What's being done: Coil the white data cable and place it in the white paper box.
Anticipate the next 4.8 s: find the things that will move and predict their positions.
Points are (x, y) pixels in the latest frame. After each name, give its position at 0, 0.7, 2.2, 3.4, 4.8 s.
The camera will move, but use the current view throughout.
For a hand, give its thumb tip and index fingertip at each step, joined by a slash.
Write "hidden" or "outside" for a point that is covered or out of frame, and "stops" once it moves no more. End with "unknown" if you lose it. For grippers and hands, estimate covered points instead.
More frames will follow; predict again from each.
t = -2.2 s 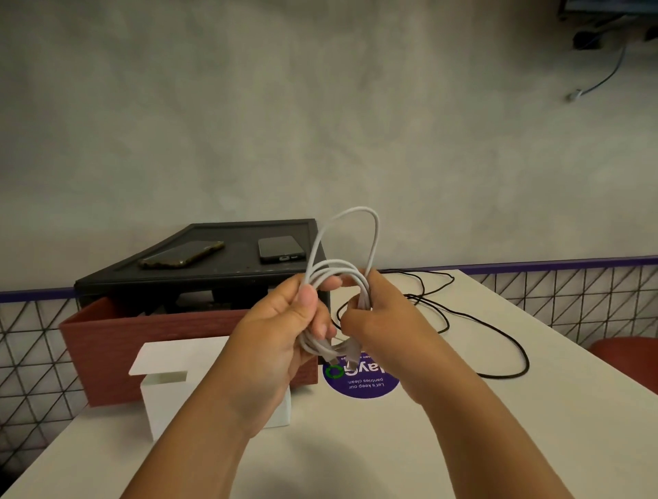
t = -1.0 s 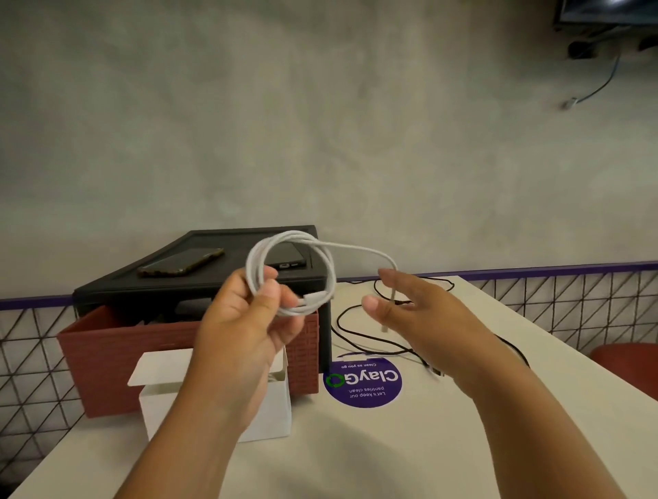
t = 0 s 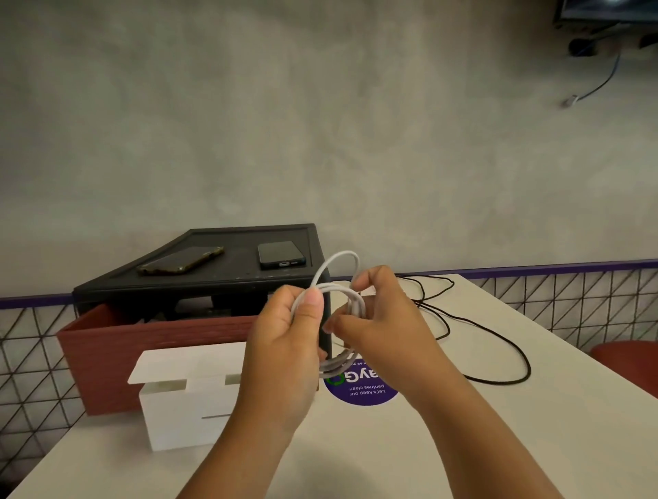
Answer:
white data cable: (333, 314) (314, 306) (364, 295) (328, 300) (364, 402)
left hand: (309, 281)/(329, 312) (290, 281)/(307, 304) (336, 310)/(352, 289) (332, 306)/(330, 286) (150, 397)/(139, 365)
right hand: (331, 314)/(344, 290) (328, 333)/(331, 328) (427, 252)/(372, 266) (359, 287)/(353, 298) (383, 402)/(387, 382)

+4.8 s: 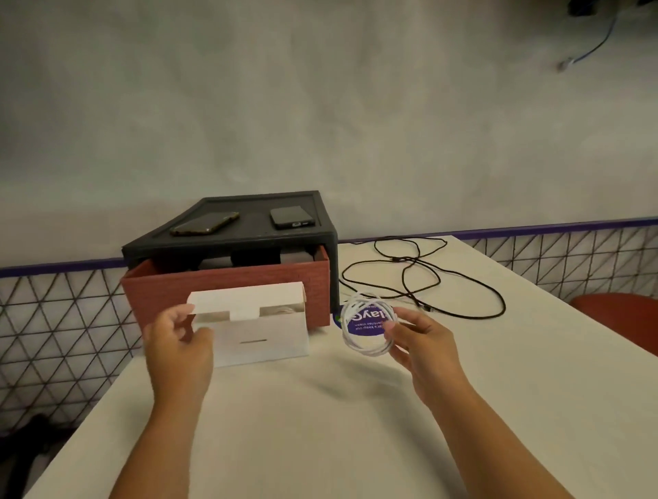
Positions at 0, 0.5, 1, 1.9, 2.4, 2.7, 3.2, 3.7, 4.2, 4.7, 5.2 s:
white data cable: (368, 325) (384, 339) (379, 342) (350, 336) (340, 351) hidden hidden hidden hidden hidden hidden
white paper box: (250, 326) (249, 324) (289, 326) (366, 363) (363, 361) (353, 366) (346, 362) (346, 363) (344, 367) (342, 374) (337, 374)
left hand: (203, 323)/(193, 300) (221, 353)/(201, 323) (253, 346)/(230, 327) (327, 373)/(312, 302) (324, 373)/(312, 305) (311, 366)/(300, 306) (293, 355)/(304, 321) (294, 364)/(307, 328) (310, 362)/(287, 316) (323, 366)/(305, 329) (329, 375)/(304, 327)
right hand: (383, 324)/(386, 311) (398, 337)/(401, 325) (393, 335)/(393, 324) (367, 327)/(360, 317) (328, 356)/(327, 345) (340, 355)/(341, 337) (378, 331)/(379, 317) (377, 330)/(387, 309) (382, 344)/(372, 307) (348, 352)/(365, 328) (349, 346)/(361, 333)

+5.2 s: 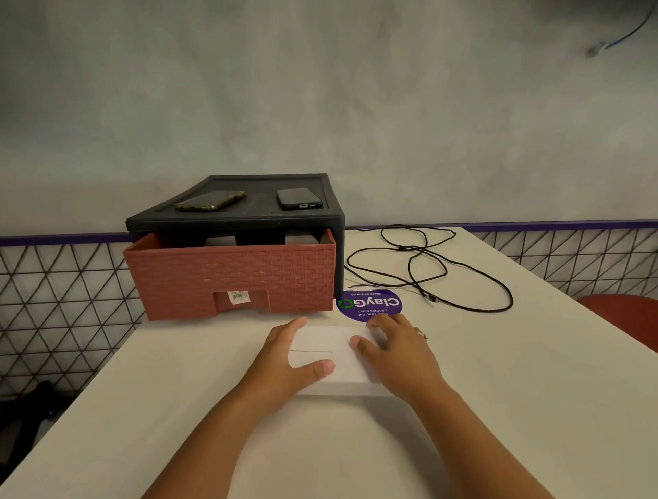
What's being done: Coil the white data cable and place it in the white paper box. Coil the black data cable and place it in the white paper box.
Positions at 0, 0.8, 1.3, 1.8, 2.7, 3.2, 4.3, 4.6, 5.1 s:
white paper box: (337, 359) (371, 378) (407, 360) (408, 359) (419, 362) (419, 362) (419, 362) (419, 362) (426, 361)
red plastic drawer: (233, 278) (233, 278) (233, 278) (233, 278) (233, 278) (239, 280) (192, 389) (186, 407) (178, 408)
left hand: (330, 359)/(307, 311) (383, 402)/(328, 348) (458, 377)/(396, 334) (407, 405)/(433, 384) (257, 289)/(268, 295) (219, 265)/(238, 283) (143, 370)/(188, 359) (129, 395)/(178, 377) (291, 436)/(276, 465)
right hand: (351, 331)/(364, 319) (404, 399)/(420, 347) (451, 448)/(455, 394) (425, 426)/(426, 362) (385, 282)/(382, 268) (329, 212)/(331, 203) (327, 215)/(330, 208) (330, 217)/(334, 206) (385, 309)/(392, 305)

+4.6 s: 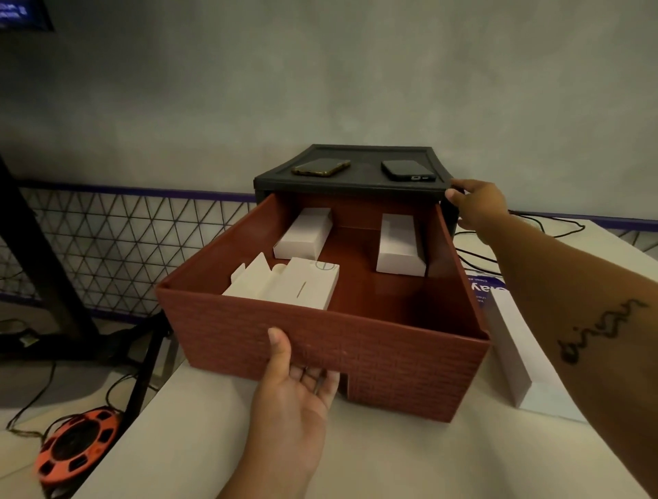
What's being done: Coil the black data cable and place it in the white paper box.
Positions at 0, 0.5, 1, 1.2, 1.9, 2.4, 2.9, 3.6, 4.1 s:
white paper box: (527, 360) (538, 361) (553, 435) (574, 464) (530, 265) (378, 271) (415, 305) (404, 294) (396, 301)
left hand: (276, 326)/(306, 321) (411, 397)/(398, 419) outside/(541, 390) outside/(591, 436) (647, 303)/(589, 245) (394, 240)/(383, 244) (401, 333)/(416, 280) (382, 335)/(405, 268) (413, 267)/(378, 233)
right hand: (447, 190)/(451, 179) (503, 296)/(507, 293) (535, 348)/(551, 343) (574, 372)/(582, 371) (541, 212)/(525, 209) (459, 305)/(446, 276) (467, 321)/(451, 284) (480, 324)/(456, 294) (485, 329)/(459, 302)

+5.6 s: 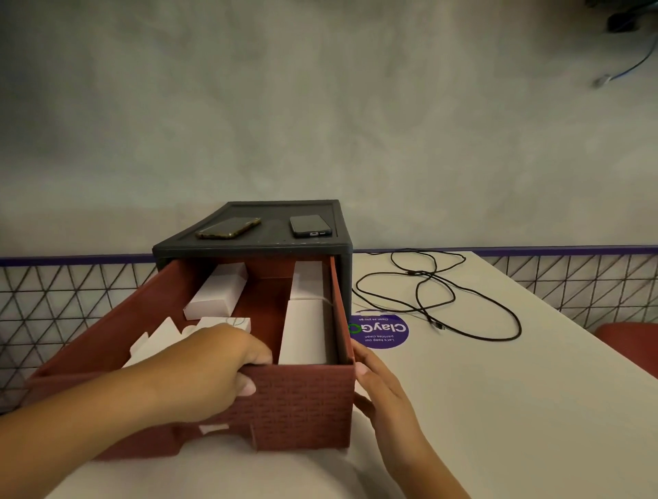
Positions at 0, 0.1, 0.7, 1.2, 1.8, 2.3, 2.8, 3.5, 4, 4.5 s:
red plastic drawer: (204, 406) (209, 384) (240, 314) (243, 300) stops
black data cable: (434, 292) (434, 292) (434, 292) (434, 292) (436, 294) (444, 321) (431, 339) (421, 318) (438, 313) (458, 315)
left hand: (260, 385)/(256, 401) (262, 365)/(258, 375) (280, 295)/(286, 301) (276, 280)/(286, 277) (297, 301)/(284, 253) (385, 400)/(379, 376) (287, 428)/(303, 377) (246, 379)/(247, 352) (245, 363)/(246, 342) (251, 375)/(257, 368)
right hand: (351, 366)/(336, 336) (351, 369)/(334, 338) (361, 366)/(358, 348) (424, 340)/(428, 319) (442, 350)/(441, 339) (406, 463)/(401, 453) (471, 421)/(466, 413) (405, 368)/(417, 333) (512, 360)/(497, 335) (527, 331)/(519, 320)

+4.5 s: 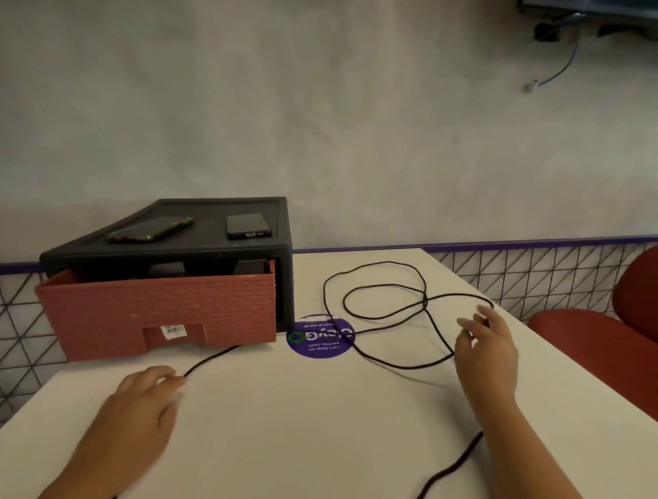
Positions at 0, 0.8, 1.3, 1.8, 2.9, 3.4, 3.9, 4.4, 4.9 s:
black data cable: (401, 319) (423, 320) (433, 319) (434, 319) (432, 290) (418, 288) (406, 286) (388, 298) (420, 290)
left hand: (170, 405)/(179, 394) (388, 330)/(371, 330) (327, 300)/(325, 299) (393, 267)/(393, 282) (254, 205)/(253, 201) unknown
right hand: (468, 331)/(461, 319) (483, 356)/(481, 340) (553, 333)/(542, 327) (526, 327)/(514, 318) (566, 341)/(573, 333) unknown

